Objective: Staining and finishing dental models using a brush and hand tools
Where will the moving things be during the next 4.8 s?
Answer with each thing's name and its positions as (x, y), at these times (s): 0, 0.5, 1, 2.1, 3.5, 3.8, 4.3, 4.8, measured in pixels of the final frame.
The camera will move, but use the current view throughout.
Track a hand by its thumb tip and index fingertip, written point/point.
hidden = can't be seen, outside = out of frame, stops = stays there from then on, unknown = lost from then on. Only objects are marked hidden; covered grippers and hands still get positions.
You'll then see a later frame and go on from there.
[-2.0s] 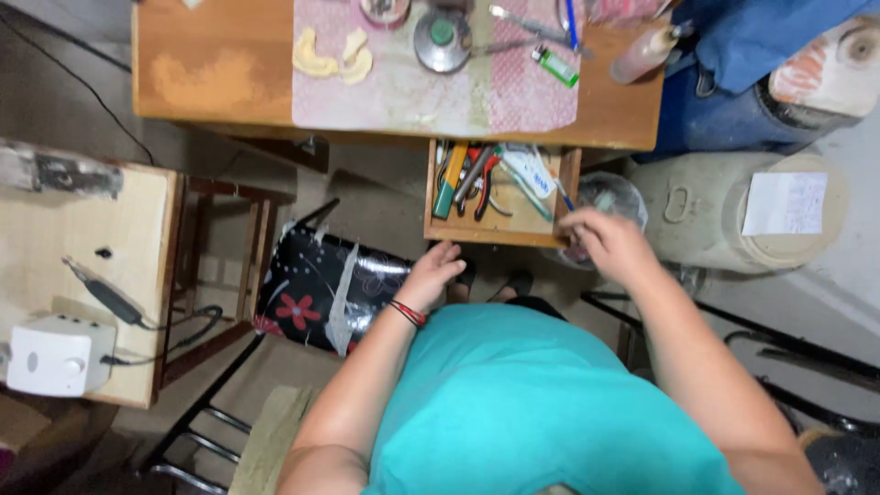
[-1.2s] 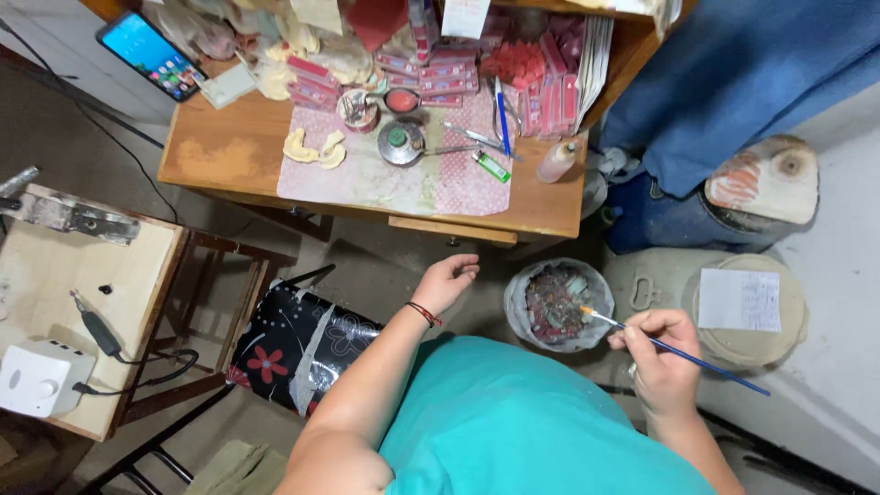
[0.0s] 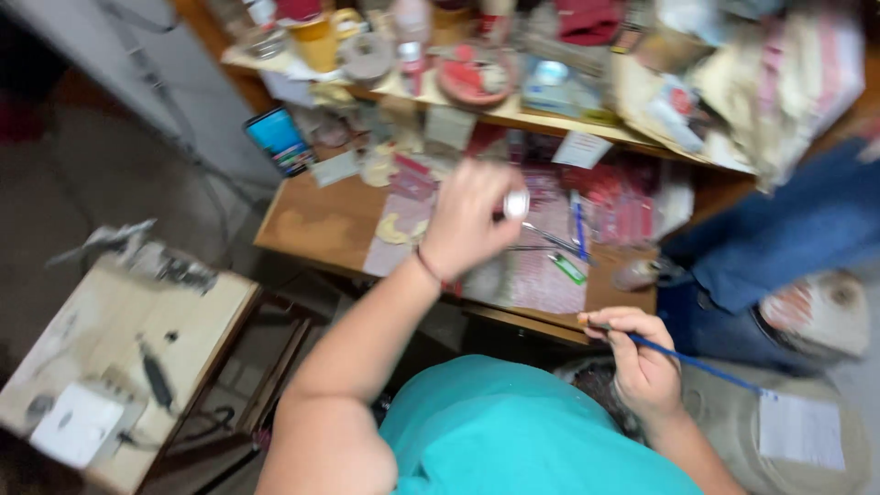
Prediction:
blue paintbrush: (674, 355) (364, 187) (422, 74) (394, 256) (538, 233) (560, 279) (602, 307) outside
small dark bottle with white cup top: (513, 205) (352, 374) (352, 390) (325, 302) (362, 332) (411, 341) (497, 342) outside
open plastic bottle of pink liquid: (411, 18) (411, 18) (411, 18) (334, 269) (492, 221) (536, 274) (543, 284) (543, 284)
left hand: (516, 214)/(518, 192) (361, 384)/(350, 358) (364, 394)/(355, 368) (340, 308)/(315, 283) (381, 341)/(353, 307) (425, 358)/(410, 320) (502, 364)/(504, 324) outside
right hand: (616, 331)/(614, 326) (294, 154)/(295, 158) (393, 62)/(416, 4) (351, 278)/(335, 260) (492, 238)/(515, 196) (533, 281)/(550, 255) (572, 296)/(589, 281) outside

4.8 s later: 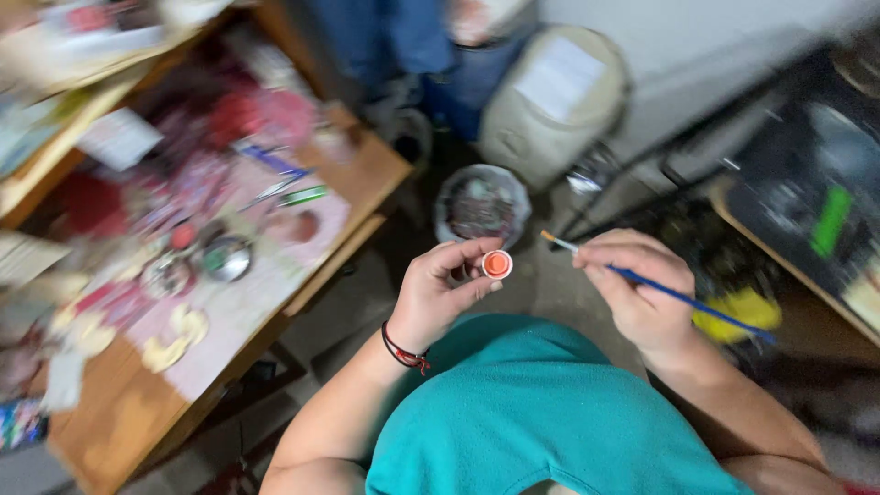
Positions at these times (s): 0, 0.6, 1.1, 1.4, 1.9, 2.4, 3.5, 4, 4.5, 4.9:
blue paintbrush: (655, 286) outside outside outside outside outside outside outside outside outside
small dark bottle with white cup top: (495, 264) outside outside outside outside outside outside outside outside outside
left hand: (506, 288)/(498, 247) outside outside outside outside outside outside outside outside outside
right hand: (589, 261)/(581, 251) outside outside outside outside outside outside outside outside outside

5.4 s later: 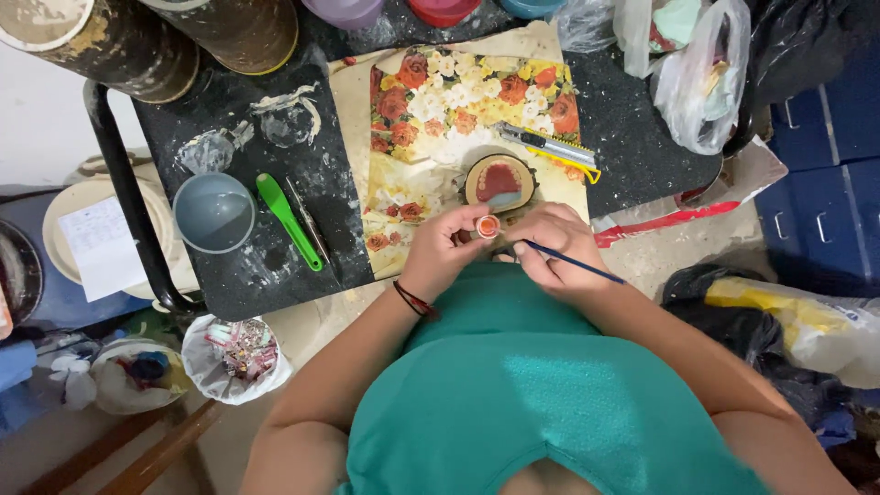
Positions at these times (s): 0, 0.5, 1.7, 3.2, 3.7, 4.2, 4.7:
blue paintbrush: (561, 257) (553, 197) (570, 189) (580, 205) (579, 206) (588, 235) (536, 228)
small dark bottle with white cup top: (487, 227) (464, 242) (472, 250) (476, 242) (472, 240) (478, 229) (471, 230)
left hand: (495, 240)/(488, 209) (469, 256)/(465, 225) (479, 263)/(478, 235) (486, 259)/(483, 228) (482, 257)/(477, 224) (485, 241)/(481, 210) (479, 243)/(473, 212)
right hand: (515, 244)/(506, 238) (525, 193)/(523, 192) (537, 188)/(536, 194) (547, 201)/(544, 206) (551, 205)/(545, 209) (545, 223)/(533, 215) (508, 233)/(492, 237)

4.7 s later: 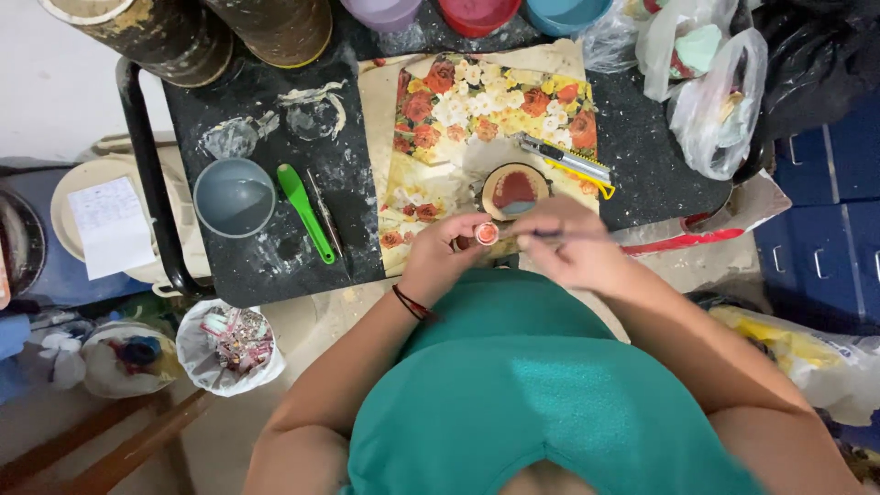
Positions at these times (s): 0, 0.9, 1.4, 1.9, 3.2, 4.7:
blue paintbrush: (553, 235) (526, 124) (584, 198) (587, 242) (592, 190) (488, 111)
small dark bottle with white cup top: (485, 234) (459, 243) (473, 240) (476, 247) (479, 248) (461, 257)
left hand: (492, 247)/(488, 216) (468, 257)/(460, 230) (482, 255)/(475, 228) (484, 262)/(478, 228) (484, 262)/(479, 226) (470, 269)/(462, 238)
right hand: (525, 238)/(509, 240) (508, 139)/(512, 140) (552, 191)/(543, 185) (551, 229)/(542, 230) (566, 195)/(560, 196) (490, 155)/(493, 161)

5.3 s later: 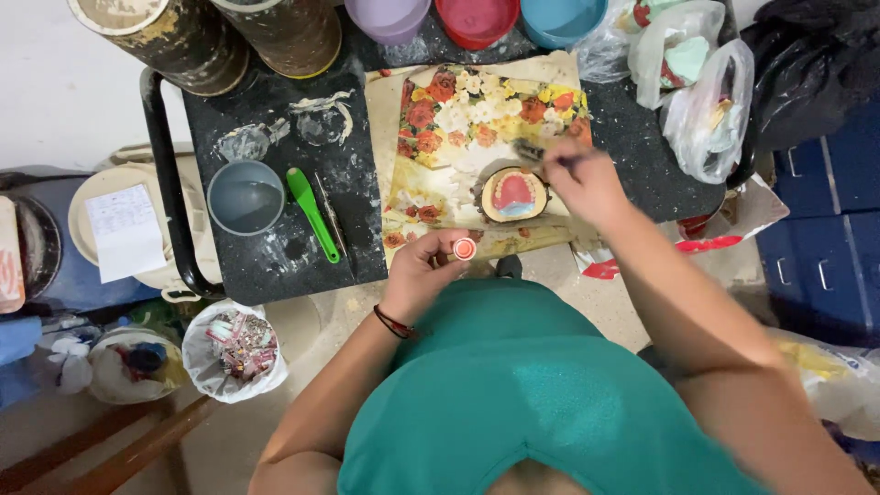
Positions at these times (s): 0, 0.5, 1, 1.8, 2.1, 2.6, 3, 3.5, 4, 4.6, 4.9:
blue paintbrush: (564, 161) (542, 214) (585, 205) (583, 260) (592, 277) (795, 383) outside outside outside outside outside
small dark bottle with white cup top: (463, 249) (466, 246) (463, 241) (308, 263) (301, 265) (326, 263) stops
left hand: (470, 266)/(463, 237) (478, 261)/(469, 229) (472, 257)/(463, 228) (325, 268)/(303, 253) (314, 273)/(292, 255) (462, 263)/(465, 238) (762, 383)/(769, 359) outside outside outside outside
right hand: (543, 168)/(539, 165) (504, 214)/(502, 211) (554, 204)/(550, 201) (554, 243)/(548, 237) (565, 253)/(560, 246) (783, 359)/(770, 344) outside outside outside outside outside

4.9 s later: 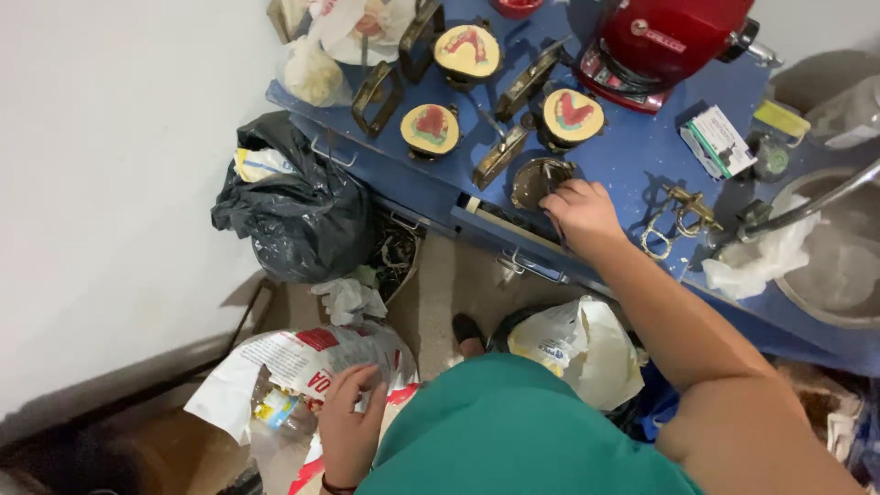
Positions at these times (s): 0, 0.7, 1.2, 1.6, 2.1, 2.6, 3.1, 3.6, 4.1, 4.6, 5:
blue paintbrush: (553, 213) outside outside outside outside outside outside outside outside outside outside
brass dental flask ring: (540, 184) outside outside outside outside outside outside outside outside outside outside
left hand: (381, 387)/(379, 371) outside outside outside outside outside outside outside outside outside outside
right hand: (557, 213)/(545, 203) outside outside outside outside outside outside outside outside outside outside

